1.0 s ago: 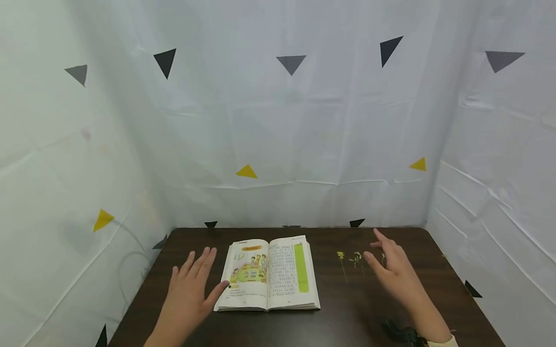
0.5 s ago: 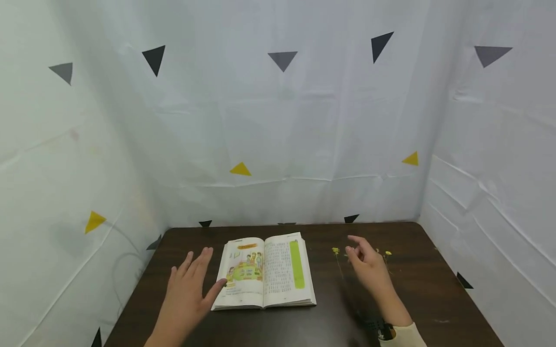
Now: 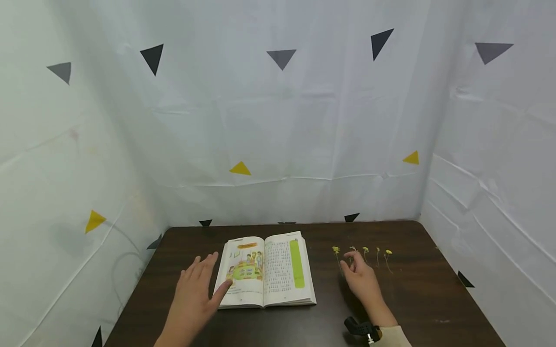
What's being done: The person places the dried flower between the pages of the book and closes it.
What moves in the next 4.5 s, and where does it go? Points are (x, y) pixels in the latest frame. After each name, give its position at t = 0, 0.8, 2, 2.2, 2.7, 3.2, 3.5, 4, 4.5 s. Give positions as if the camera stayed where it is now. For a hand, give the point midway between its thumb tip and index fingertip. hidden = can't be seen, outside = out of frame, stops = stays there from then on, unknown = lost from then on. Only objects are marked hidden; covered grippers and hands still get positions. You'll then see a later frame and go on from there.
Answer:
yellow dried flower: (337, 255) (337, 255) (328, 262) (329, 262) (329, 253) (331, 248) (297, 255) (276, 249) (278, 254)
left hand: (230, 263) (261, 281) unknown
right hand: (341, 254) (339, 262) (341, 270) (341, 270) (342, 266) (337, 264) (309, 270) (284, 265) (284, 269)

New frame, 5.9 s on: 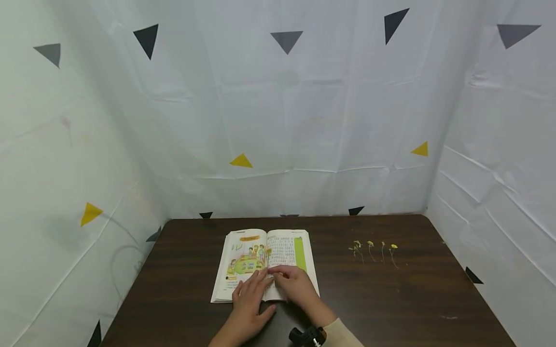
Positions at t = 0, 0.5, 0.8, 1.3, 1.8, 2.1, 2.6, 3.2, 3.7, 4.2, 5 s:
right hand: (273, 268) (275, 266) (287, 260) (303, 269) (307, 273) (307, 276) (308, 278) (307, 272) (308, 270) (307, 275) (305, 274)

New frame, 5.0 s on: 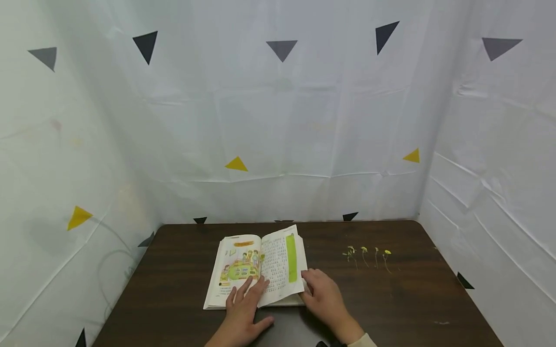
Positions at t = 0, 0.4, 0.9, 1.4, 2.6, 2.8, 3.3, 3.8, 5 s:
left hand: (274, 293) (277, 306) (278, 306) (260, 308) (277, 300) stops
right hand: (299, 279) (289, 289) (287, 287) (286, 281) (288, 288) (288, 288) (290, 287) (304, 284) (385, 267)

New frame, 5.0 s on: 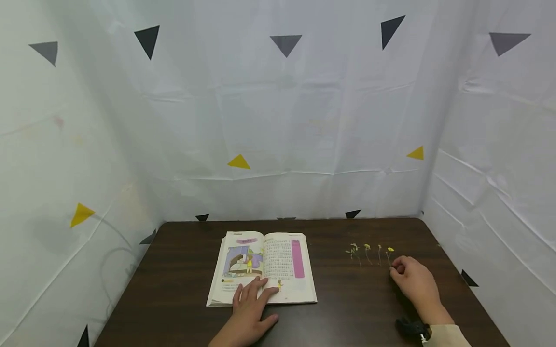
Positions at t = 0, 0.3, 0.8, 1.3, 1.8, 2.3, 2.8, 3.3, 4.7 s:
yellow dried flower: (389, 254) (389, 255) (380, 250) (401, 249) (400, 247) (403, 253) (386, 242) (351, 234) (284, 250)
right hand: (389, 265) (389, 264) (392, 268) (394, 259) (394, 257) (394, 259) (377, 252) (346, 245) (282, 262)

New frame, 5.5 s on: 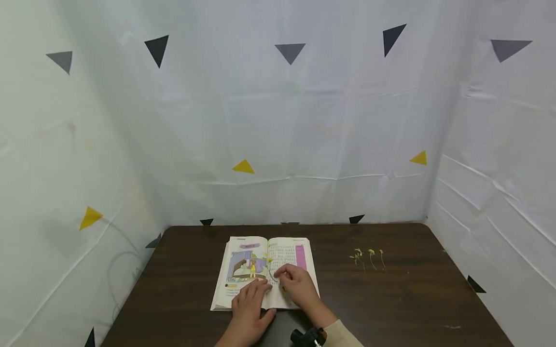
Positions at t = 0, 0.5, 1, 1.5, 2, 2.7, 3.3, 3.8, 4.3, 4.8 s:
left hand: (277, 292) (278, 293) (278, 293) (280, 294) (280, 292) (280, 293) (279, 290) (279, 290) (276, 287) (293, 317)
right hand: (279, 271) (276, 273) (281, 270) (306, 285) (307, 286) (305, 277) (307, 279) (298, 275) (286, 286) (283, 284)

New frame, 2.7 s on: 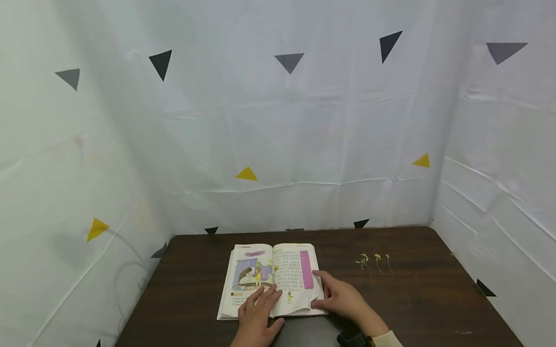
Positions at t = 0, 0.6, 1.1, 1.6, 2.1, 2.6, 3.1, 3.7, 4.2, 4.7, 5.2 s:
left hand: (286, 299) (285, 296) (285, 296) (282, 294) (300, 323) (297, 300) (294, 306) stops
right hand: (311, 283) (313, 285) (304, 280) (292, 292) (289, 291) (290, 289) (290, 294) (296, 293) (343, 269) (378, 261) (380, 272)

